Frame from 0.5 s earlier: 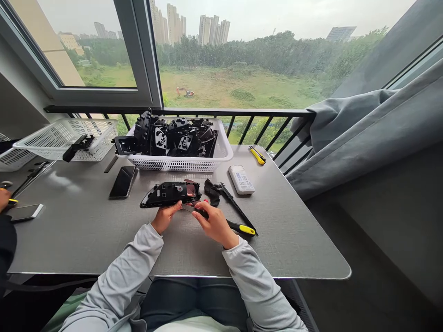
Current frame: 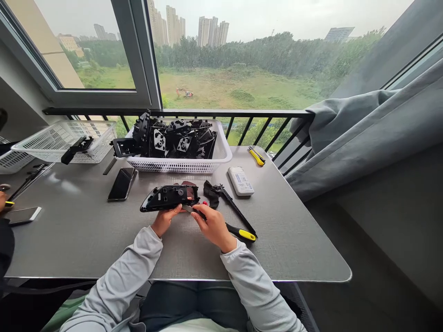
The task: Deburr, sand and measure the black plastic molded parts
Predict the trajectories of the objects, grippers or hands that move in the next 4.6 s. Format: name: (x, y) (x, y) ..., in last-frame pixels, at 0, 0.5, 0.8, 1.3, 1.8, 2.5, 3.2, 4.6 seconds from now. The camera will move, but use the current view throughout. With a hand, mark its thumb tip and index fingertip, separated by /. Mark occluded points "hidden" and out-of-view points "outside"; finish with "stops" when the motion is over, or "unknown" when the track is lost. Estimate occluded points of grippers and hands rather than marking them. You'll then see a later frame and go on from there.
file with black and yellow handle: (223, 224) (223, 227) (224, 227) (223, 227) (224, 224) (219, 247) stops
left hand: (184, 205)/(190, 203) (180, 206)/(187, 206) (180, 205)/(188, 205) (182, 210)/(187, 209) (183, 204)/(187, 200) (188, 196)/(189, 187) (185, 198)/(192, 190) (192, 201)/(193, 196)
right hand: (192, 212)/(190, 208) (192, 216)/(189, 213) (195, 216)/(194, 203) (194, 222)/(187, 206) (195, 215)/(191, 205) (195, 206)/(195, 205) (194, 210)/(195, 211) (196, 207)/(197, 209)

